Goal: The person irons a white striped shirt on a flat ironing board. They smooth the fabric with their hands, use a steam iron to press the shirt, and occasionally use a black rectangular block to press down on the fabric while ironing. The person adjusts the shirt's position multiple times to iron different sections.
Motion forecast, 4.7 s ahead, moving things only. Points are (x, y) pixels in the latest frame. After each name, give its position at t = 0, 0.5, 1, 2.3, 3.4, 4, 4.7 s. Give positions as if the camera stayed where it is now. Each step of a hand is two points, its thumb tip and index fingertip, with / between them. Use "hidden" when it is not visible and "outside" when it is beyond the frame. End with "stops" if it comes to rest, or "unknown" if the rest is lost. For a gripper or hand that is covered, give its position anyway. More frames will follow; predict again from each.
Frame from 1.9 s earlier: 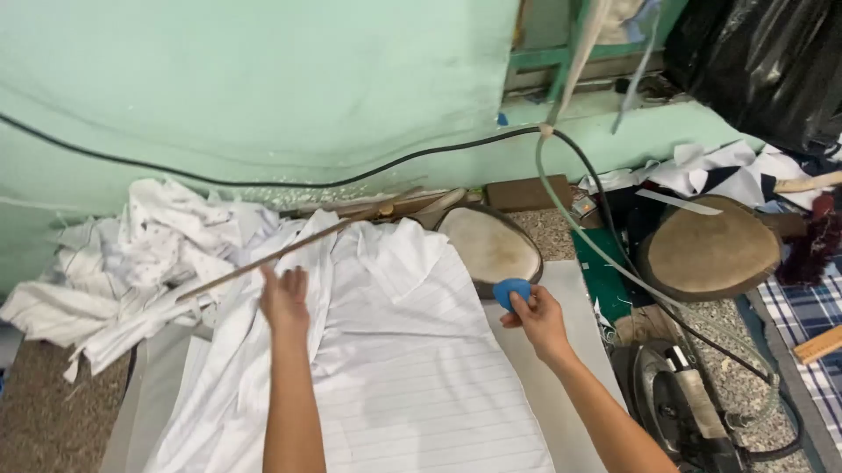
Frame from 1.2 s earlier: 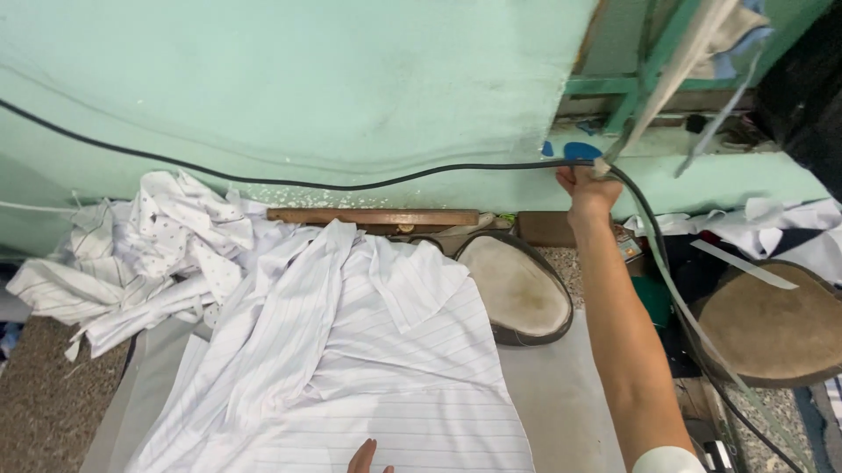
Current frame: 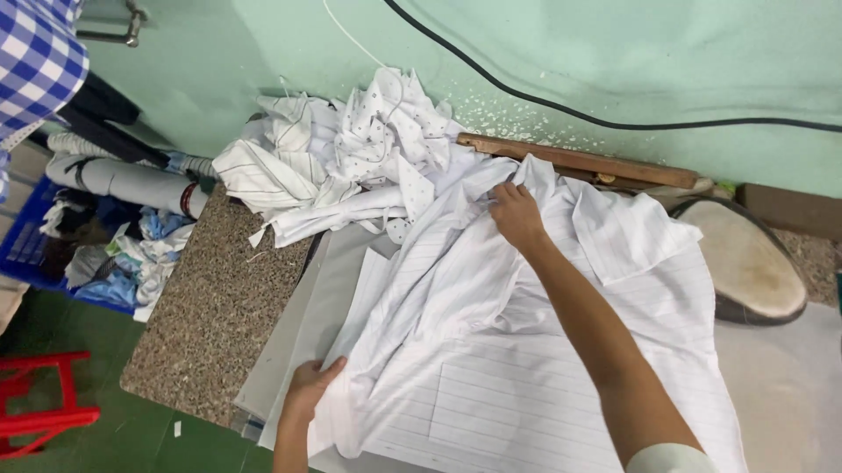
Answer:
white striped shirt: (520, 328) outside outside (511, 324) (525, 253) (458, 316) (459, 318)
left hand: (347, 360)/(331, 364) (292, 220)/(264, 206) unknown
right hand: (499, 212)/(498, 214) outside/(780, 466) outside (695, 426)/(697, 427) outside outside outside

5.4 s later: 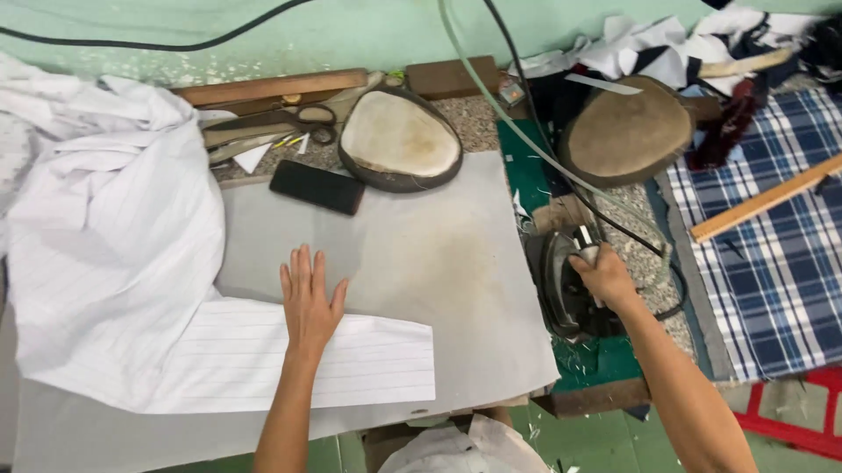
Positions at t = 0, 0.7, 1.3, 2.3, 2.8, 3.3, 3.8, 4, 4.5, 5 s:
white striped shirt: (132, 263) (132, 263) (132, 266) (157, 309) (157, 312) (163, 319) stops
steam iron: (574, 282) (397, 281) (485, 249) (497, 239) (497, 239) (489, 239) (494, 304) (498, 312) stops
left hand: (345, 281)/(321, 253) (285, 357)/(247, 331) (354, 387)/(340, 347) (419, 356)/(396, 331) (441, 349)/(416, 319) (449, 354)/(427, 322) (454, 354)/(430, 322) (450, 349)/(426, 318) (447, 346)/(425, 318) (443, 343)/(424, 317)
right hand: (572, 255)/(593, 254) (379, 268)/(387, 260) (470, 233)/(487, 225) (416, 350)/(411, 326) (428, 342)/(434, 330) (484, 239)/(493, 205) (483, 301)/(484, 272) (485, 324)/(488, 293) (484, 337)/(481, 304) (478, 334)/(475, 302)

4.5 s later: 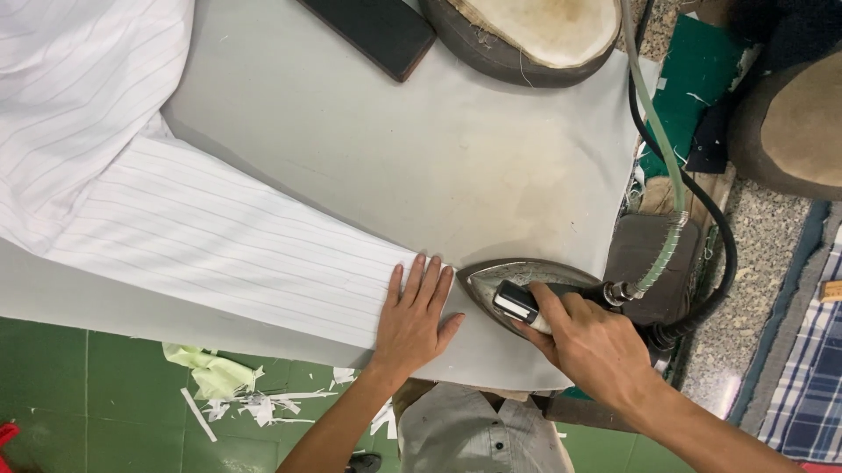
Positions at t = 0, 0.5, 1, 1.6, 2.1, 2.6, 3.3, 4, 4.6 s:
steam iron: (539, 302) (538, 299) (532, 295) (522, 284) (495, 265) (499, 272) (505, 272) (481, 261) (449, 247)
left hand: (465, 313)/(449, 267) (461, 309)/(449, 266) (454, 306)/(447, 267) (429, 298)/(414, 258) (366, 265)/(357, 226) (410, 303)/(392, 269) (415, 294)/(399, 253) (383, 281)/(361, 238) (344, 253)/(324, 210)
right hand: (521, 329)/(536, 285) (514, 321)/(528, 279) (510, 318)/(523, 278) (505, 312)/(509, 272) (479, 287)/(470, 252) (563, 342)/(533, 306) (475, 312)/(480, 256) (447, 299)/(471, 253) (405, 276)/(425, 235)

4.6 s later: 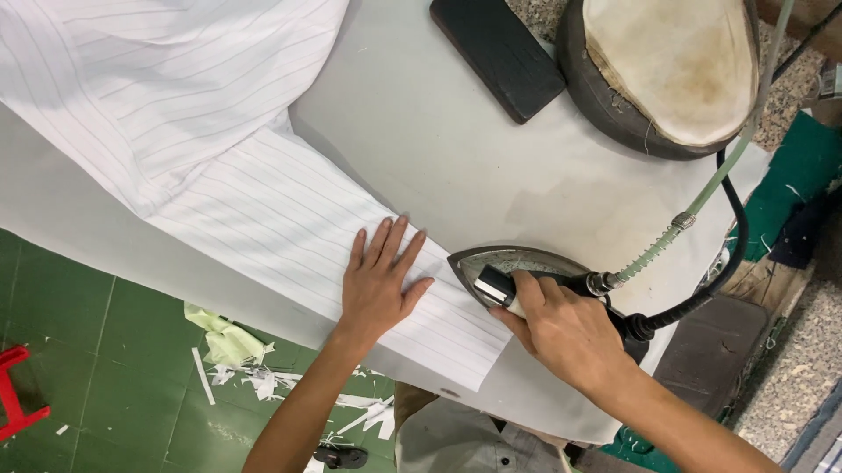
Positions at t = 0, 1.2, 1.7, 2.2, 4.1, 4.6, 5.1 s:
steam iron: (533, 290) (499, 266) (470, 242) (457, 237) (451, 256) (465, 255) (494, 276)
left hand: (433, 276)/(422, 232) (397, 253)/(385, 208) (377, 228)/(368, 187) (373, 237)/(364, 191) outside (390, 261)/(380, 210) (393, 260)/(382, 212)
right hand: (495, 313)/(522, 278) (471, 285)/(488, 242) (426, 270)/(456, 225) (421, 254)/(446, 227) (495, 303)/(474, 258) (430, 270)/(440, 219) (460, 298)/(484, 249)

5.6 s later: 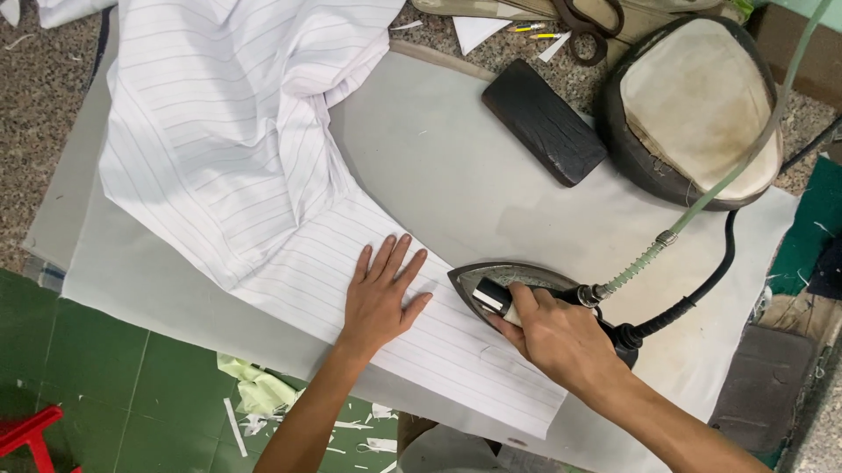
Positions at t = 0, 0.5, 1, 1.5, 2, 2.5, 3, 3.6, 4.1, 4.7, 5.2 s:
steam iron: (531, 306) (514, 294) (491, 275) (467, 255) (465, 255) (432, 233) (423, 228) (427, 227) (427, 237) (424, 244) (419, 247)
black rectangular block: (543, 122) (543, 122) (543, 122) (543, 122) (543, 122) (543, 122) (543, 122) (535, 133) (296, 124) (527, 382) (516, 380)
left hand: (431, 290)/(424, 251) (430, 288)/(423, 249) (400, 263)/(393, 222) (388, 244)/(382, 202) (382, 244)/(376, 201) (373, 240)/(355, 190) (442, 93)/(447, 55) (490, 146)/(521, 96) (288, 182)/(277, 128) (510, 423)/(505, 374) (310, 348)/(283, 315)
right hand: (494, 320)/(518, 289) (483, 307)/(503, 279) (462, 292)/(476, 260) (438, 269)/(453, 241) (428, 266)/(449, 234) (396, 233)/(422, 224) (377, 215)/(405, 206) (378, 216)/(404, 206) (381, 224)/(400, 204) (377, 217)/(405, 211) (374, 228)/(405, 222)

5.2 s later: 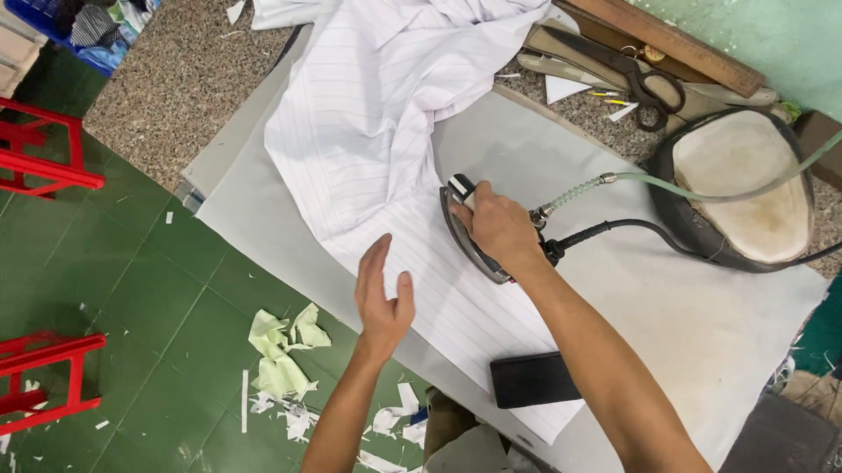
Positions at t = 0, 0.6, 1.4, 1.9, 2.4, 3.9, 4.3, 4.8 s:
steam iron: (489, 231) (486, 253) (443, 203) (460, 208) (481, 213) (569, 242) (593, 271) (527, 273)
black rectangular block: (539, 380) (539, 380) (539, 380) (539, 380) (539, 380) (488, 306) (442, 215) (441, 224)
left hand: (398, 275)/(386, 245) (436, 264)/(403, 239) (393, 261)/(353, 243) (391, 262)/(350, 243) (391, 262)/(348, 242) (500, 327)/(506, 297) (458, 240)/(454, 208) (601, 417)/(587, 371)
right hand: (460, 207)/(482, 210) (447, 251)/(468, 238) (404, 217)/(426, 203) (422, 210)/(444, 199) (444, 205)/(468, 196) (542, 217)/(571, 210) (576, 251)/(593, 236) (483, 269)/(501, 253)

